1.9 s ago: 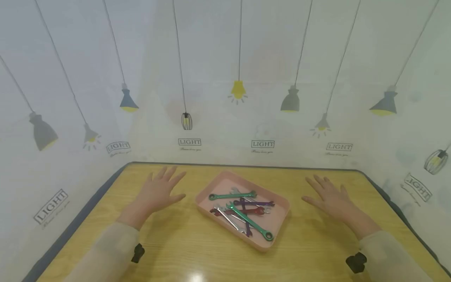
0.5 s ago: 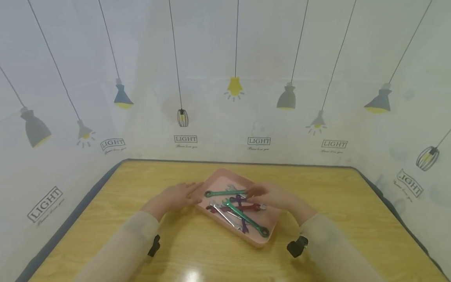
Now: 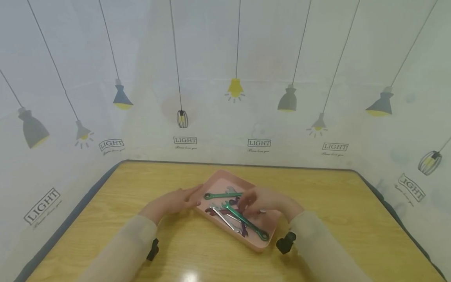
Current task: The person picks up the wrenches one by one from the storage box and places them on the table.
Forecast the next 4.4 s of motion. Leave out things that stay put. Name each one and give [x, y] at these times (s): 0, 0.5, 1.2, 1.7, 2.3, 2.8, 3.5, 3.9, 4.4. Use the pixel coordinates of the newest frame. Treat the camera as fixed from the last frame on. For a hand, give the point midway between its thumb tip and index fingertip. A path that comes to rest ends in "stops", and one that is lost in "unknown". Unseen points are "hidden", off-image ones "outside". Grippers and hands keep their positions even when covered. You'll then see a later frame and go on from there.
large green wrench: [245, 221] [245, 221] [244, 220] [245, 218] [247, 216] [254, 205] [279, 200] [292, 198] [298, 198]
right hand: [241, 208] [244, 214] [241, 217] [242, 216] [243, 211] [251, 200] [273, 192] [286, 189] [291, 190]

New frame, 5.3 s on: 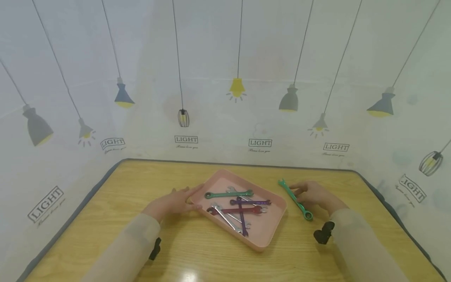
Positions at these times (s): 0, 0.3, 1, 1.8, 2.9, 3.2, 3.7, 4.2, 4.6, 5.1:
right hand: [290, 192] [290, 191] [290, 190] [288, 186] [254, 187] [245, 190] [235, 200] [233, 205] [234, 207] [235, 208]

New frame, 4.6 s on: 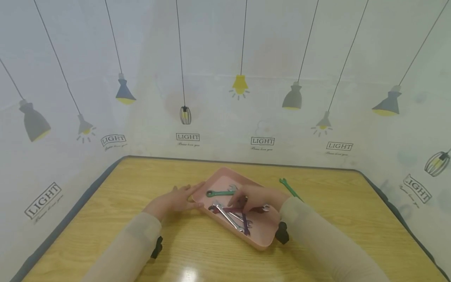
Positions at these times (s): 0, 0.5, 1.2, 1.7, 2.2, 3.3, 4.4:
red wrench: [237, 209] [237, 210] [243, 216] [248, 213] [255, 203] [296, 195] [309, 197]
right hand: [236, 206] [237, 207] [239, 211] [243, 207] [250, 197] [287, 186] [303, 190]

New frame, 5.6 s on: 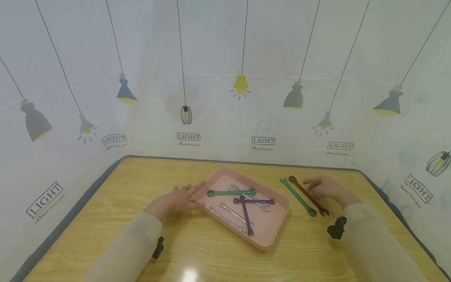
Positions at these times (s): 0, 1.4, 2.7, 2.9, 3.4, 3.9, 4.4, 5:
purple wrench: [254, 201] [254, 201] [256, 202] [259, 203] [263, 203] [277, 194] [296, 186] [318, 190]
right hand: [303, 186] [257, 191] [251, 200] [254, 199] [258, 199] [270, 190] [291, 183] [310, 184]

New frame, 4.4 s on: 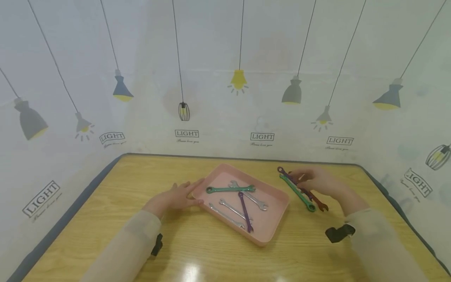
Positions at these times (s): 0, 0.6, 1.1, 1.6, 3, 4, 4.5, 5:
purple wrench: [295, 183] [317, 186] [319, 189] stops
right hand: [290, 179] [310, 180] [312, 183] [310, 182] [295, 179] [252, 190] [236, 194] [231, 199]

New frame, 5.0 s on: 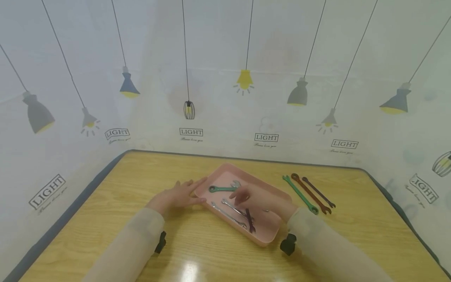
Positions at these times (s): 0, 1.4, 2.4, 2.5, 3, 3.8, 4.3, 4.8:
small silver wrench: [238, 211] [237, 213] [243, 210] [245, 208] [267, 198] [309, 187] [319, 185] [326, 190]
right hand: [234, 199] [236, 206] [240, 206] [242, 205] [263, 194] [300, 182] [314, 181] [319, 185]

